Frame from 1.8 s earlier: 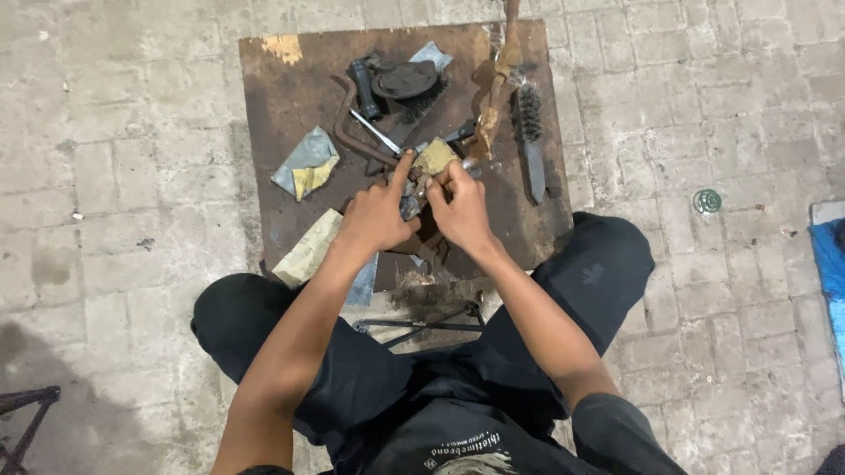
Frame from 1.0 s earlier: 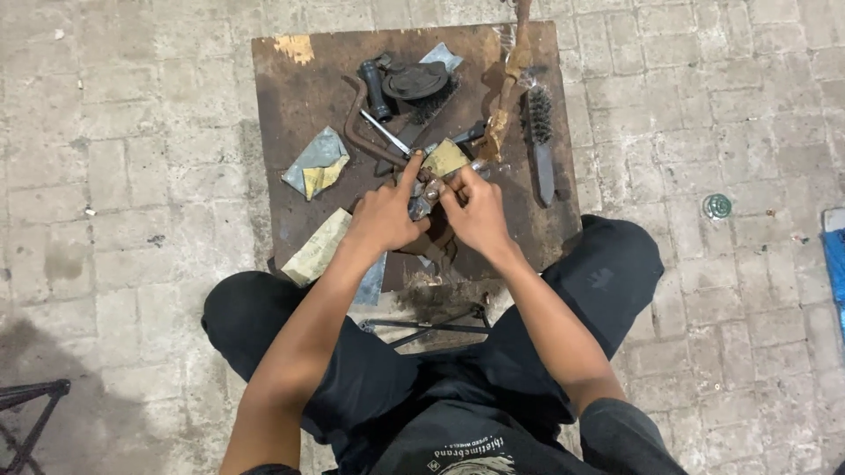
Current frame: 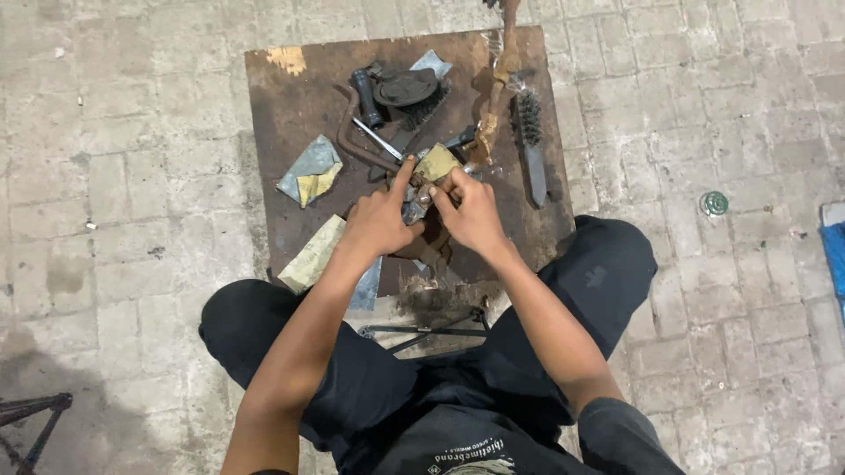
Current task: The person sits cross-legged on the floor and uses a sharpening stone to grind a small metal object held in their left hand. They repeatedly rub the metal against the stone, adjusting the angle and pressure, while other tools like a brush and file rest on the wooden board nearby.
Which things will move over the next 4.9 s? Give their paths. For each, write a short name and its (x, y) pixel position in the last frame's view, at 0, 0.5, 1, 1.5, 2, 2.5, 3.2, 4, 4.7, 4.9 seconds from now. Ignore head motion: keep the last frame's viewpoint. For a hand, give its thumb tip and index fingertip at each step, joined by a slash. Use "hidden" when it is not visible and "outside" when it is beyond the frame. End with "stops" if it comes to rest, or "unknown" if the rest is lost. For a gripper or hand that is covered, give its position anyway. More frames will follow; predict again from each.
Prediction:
small folded piece of sandpaper: (434, 189) (429, 185) (437, 190) (433, 186) (434, 187) (439, 191) (440, 189) (434, 209) stops
right hand: (435, 189)/(445, 199) (431, 184)/(437, 195) (438, 190)/(445, 200) (434, 186)/(439, 198) (433, 186)/(441, 199) (442, 193)/(445, 207) (444, 190)/(441, 190) (432, 211)/(436, 215) (424, 217)/(427, 218) (426, 215)/(428, 217)

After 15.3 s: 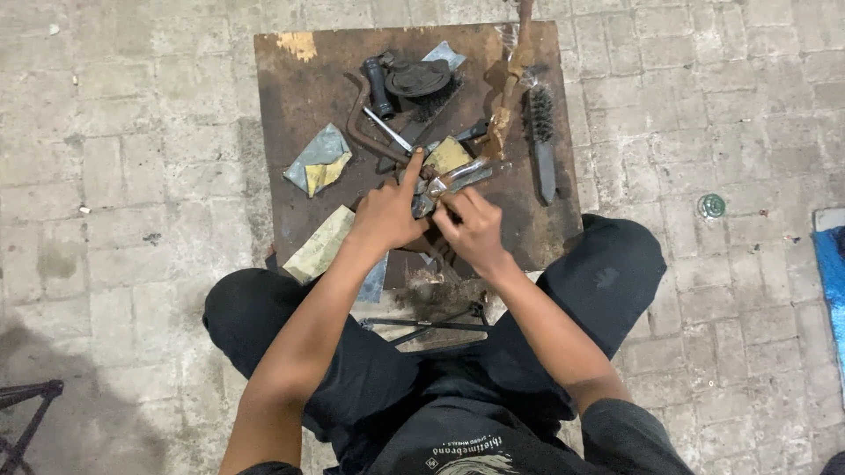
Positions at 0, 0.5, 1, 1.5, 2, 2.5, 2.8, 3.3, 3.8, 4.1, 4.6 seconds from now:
right hand: (440, 199)/(442, 202) (436, 202)/(438, 205) (433, 203)/(438, 209) (441, 198)/(444, 205) (445, 194)/(445, 203) (444, 198)/(443, 205) (438, 202)/(438, 209) (443, 197)/(442, 205) (441, 199)/(440, 205) (447, 195)/(444, 200) (443, 202)/(439, 220)

